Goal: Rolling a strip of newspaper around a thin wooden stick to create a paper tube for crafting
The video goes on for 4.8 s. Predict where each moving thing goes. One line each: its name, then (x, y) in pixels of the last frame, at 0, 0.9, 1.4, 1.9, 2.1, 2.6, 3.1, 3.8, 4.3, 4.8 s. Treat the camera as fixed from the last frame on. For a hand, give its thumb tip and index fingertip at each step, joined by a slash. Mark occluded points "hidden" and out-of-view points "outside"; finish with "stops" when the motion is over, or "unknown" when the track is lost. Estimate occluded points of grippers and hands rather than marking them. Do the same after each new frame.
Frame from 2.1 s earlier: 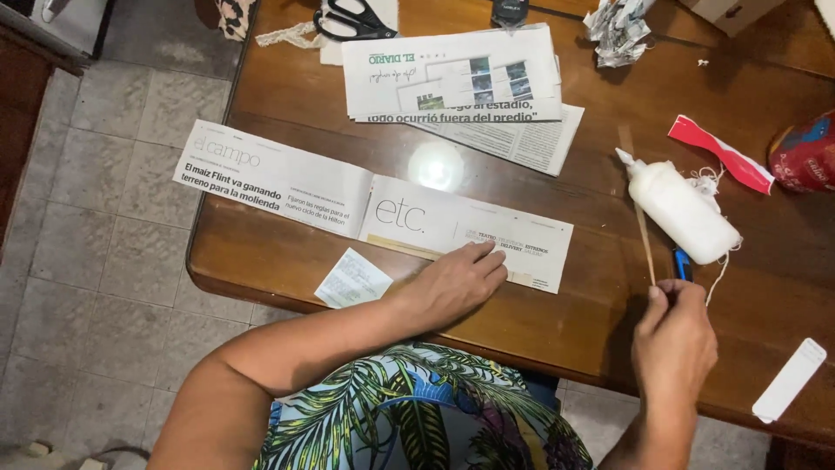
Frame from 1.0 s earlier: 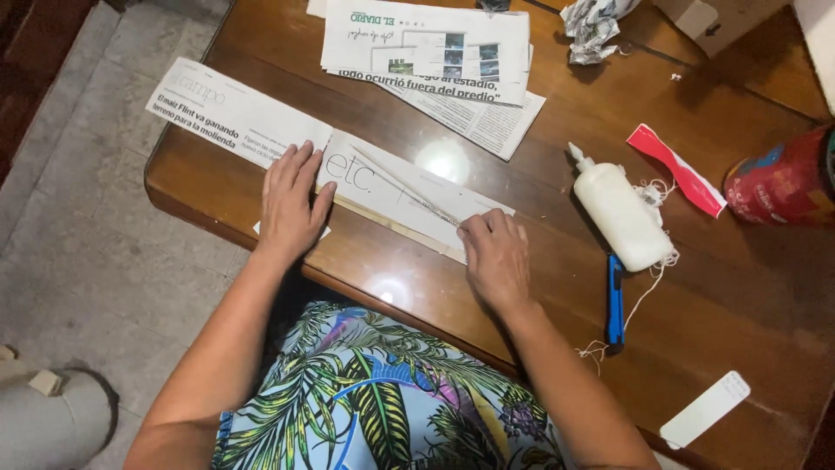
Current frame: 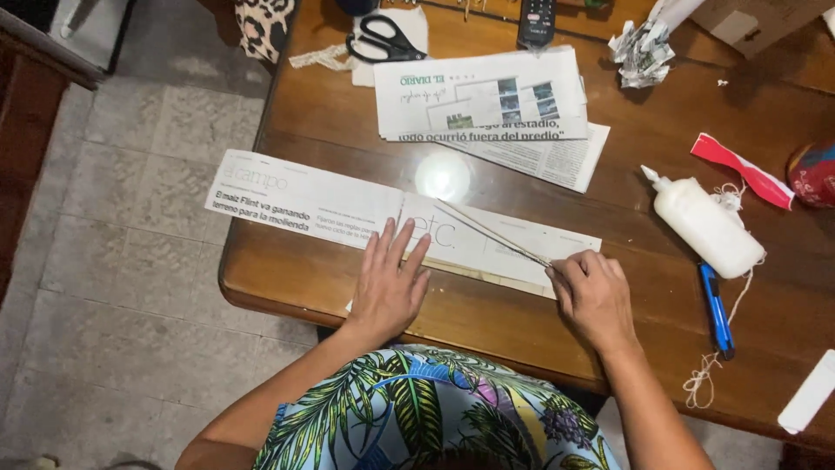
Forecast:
long newspaper strip: (402, 219) (402, 227) (398, 233) (395, 240) (396, 240) (396, 245) (406, 235) (388, 234) stops
thin wooden stick: (500, 238) (495, 254) (505, 267) (504, 285) (513, 284) (519, 288) (526, 284) (512, 292) (512, 293) (517, 298)
left hand: (428, 272)/(429, 239) (434, 277)/(426, 249) (492, 309)/(501, 302) (506, 305)/(515, 290) (505, 299)/(515, 289) (520, 299)/(517, 293) (518, 288)/(525, 272) (502, 299)/(506, 295) stops
right hand: (551, 273)/(556, 270) (565, 276)/(552, 269) (566, 286)/(559, 281) (553, 316)/(552, 295) (555, 315)/(554, 298) (559, 301)/(553, 291) (562, 294)/(563, 287) (601, 302)/(590, 300) (555, 309)/(561, 298) (561, 298)/(564, 305)

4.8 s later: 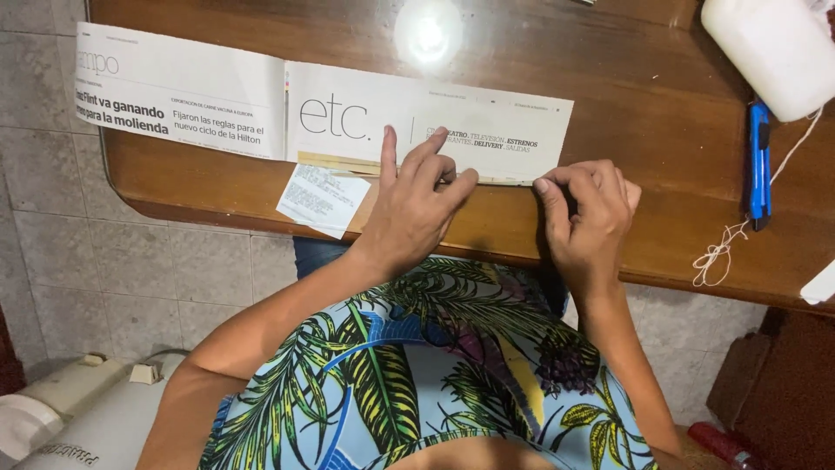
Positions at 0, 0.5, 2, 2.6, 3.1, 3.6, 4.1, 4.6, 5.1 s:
left hand: (463, 184)/(472, 175) (459, 187)/(480, 183) (486, 186)/(495, 178) (492, 191)/(499, 179) (495, 190)/(498, 180) (486, 189)/(489, 187) (487, 191)/(491, 181) (486, 195)/(492, 174) (474, 168)/(466, 112)
right hand: (539, 176)/(545, 184) (535, 174)/(547, 184) (588, 183)/(598, 176) (516, 193)/(529, 187) (519, 180)/(528, 183) (519, 172)/(534, 189) (510, 168)/(529, 176) (483, 211)/(504, 175) (482, 208)/(493, 173)

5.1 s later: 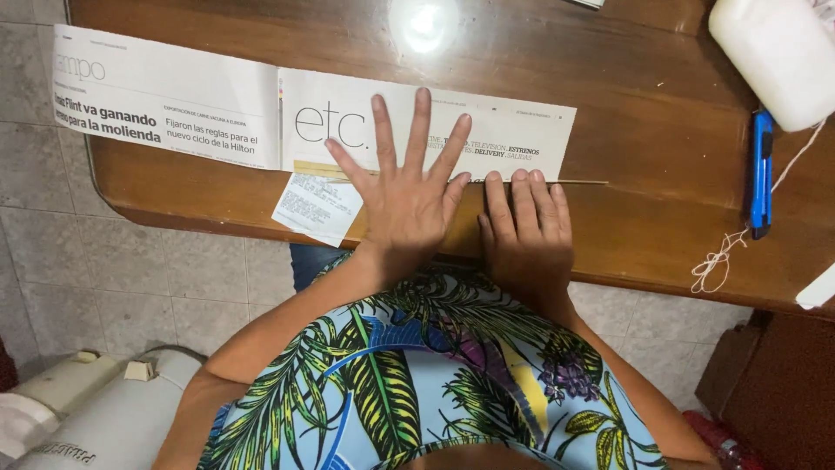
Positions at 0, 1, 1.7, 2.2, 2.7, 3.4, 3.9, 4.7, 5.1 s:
long newspaper strip: (284, 119) (277, 119) (269, 115) (275, 115) (283, 117) (275, 117) (267, 113) (260, 110) (258, 106)
thin wooden stick: (480, 181) (480, 175) (478, 168) (478, 162) (471, 158) (465, 148) (467, 137) (456, 124) (457, 120)
left hand: (474, 174)/(465, 116) (434, 152)/(406, 88) (409, 134)/(366, 71) (381, 122)/(337, 60) (345, 114)/(294, 55) (306, 103)/(235, 52) (279, 94)/(206, 46) (245, 87)/(165, 46) (237, 84)/(156, 43)
right hand: (481, 213)/(492, 178) (462, 204)/(469, 172) (448, 210)/(470, 163) (445, 197)/(458, 155) (431, 188)/(453, 148) (408, 191)/(442, 141) (406, 179)/(431, 135) (376, 195)/(420, 128) (379, 185)/(415, 123)

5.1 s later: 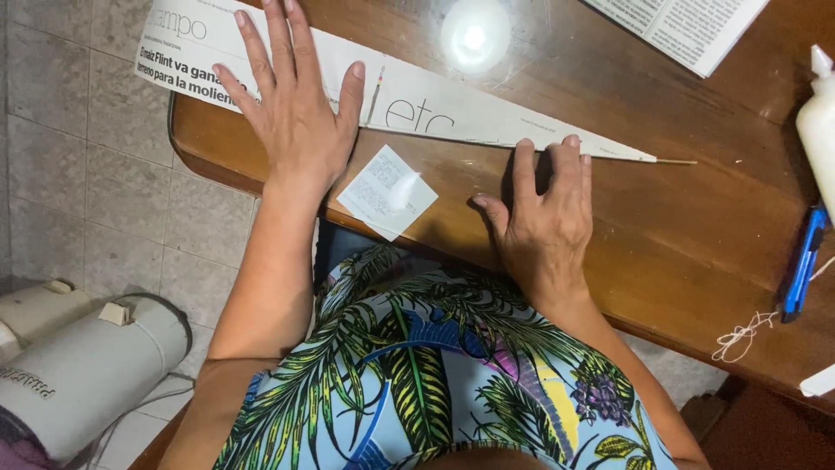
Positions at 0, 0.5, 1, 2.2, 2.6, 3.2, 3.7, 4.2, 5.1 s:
long newspaper strip: (376, 91) (380, 92) (380, 90) (371, 87) (375, 83) (369, 94) (387, 105) (403, 74) (374, 38)
thin wooden stick: (571, 154) (576, 149) (578, 145) (572, 139) (578, 134) (582, 141) (581, 147) (567, 161) (530, 170)
left hand: (355, 64)/(289, 4) (356, 63)/(290, 1) (354, 64)/outside (345, 61)/outside (344, 58)/outside (360, 125)/(345, 111) (381, 129)/(366, 115) (381, 96)/(373, 91) (397, 60)/(340, 34)
right hand: (473, 196)/(524, 146) (478, 192)/(526, 137) (477, 185)/(531, 135) (462, 179)/(526, 123) (474, 172)/(524, 117) (534, 160)/(524, 134) (529, 154)/(521, 142) (513, 150)/(513, 141) (501, 140)/(501, 149)

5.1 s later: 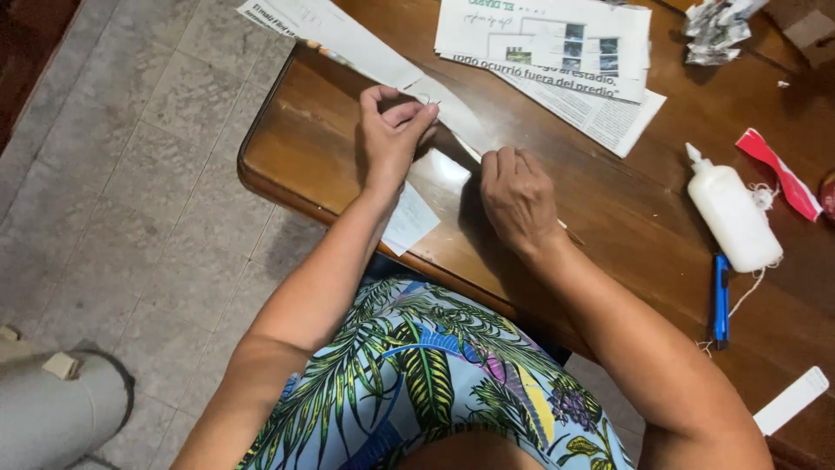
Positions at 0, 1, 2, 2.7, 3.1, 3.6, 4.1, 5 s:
long newspaper strip: (420, 91) (413, 117) (419, 147) (443, 161) (435, 144) (439, 144) (446, 154) (445, 151)
left hand: (433, 105)/(395, 91) (423, 139)/(408, 115) (420, 159)/(390, 133) (446, 168)/(425, 138) (450, 154)/(423, 123) (442, 148)/(410, 134) (439, 153)/(432, 140) (431, 146)/(423, 137)
right hand: (496, 164)/(496, 172) (509, 185)/(504, 181) (547, 265)/(545, 272) (614, 246)/(617, 257) (648, 246)/(653, 237) (660, 248)/(654, 252) (668, 258)/(681, 247) (707, 267)/(717, 261)

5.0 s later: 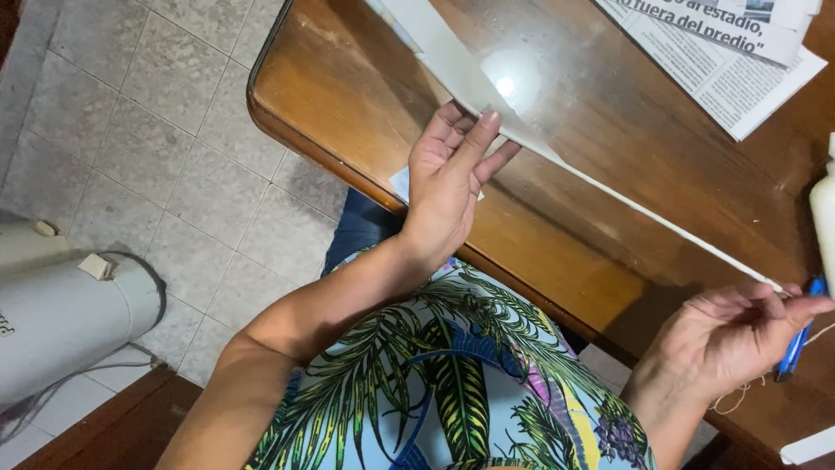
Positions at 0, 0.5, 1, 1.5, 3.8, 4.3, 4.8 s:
long newspaper strip: (502, 115) outside outside outside outside (577, 18) (551, 18)
left hand: (491, 122)/(481, 105) (535, 18)/outside (626, 5)/outside outside outside outside outside
right hand: (806, 304)/(823, 300) outside outside outside unknown

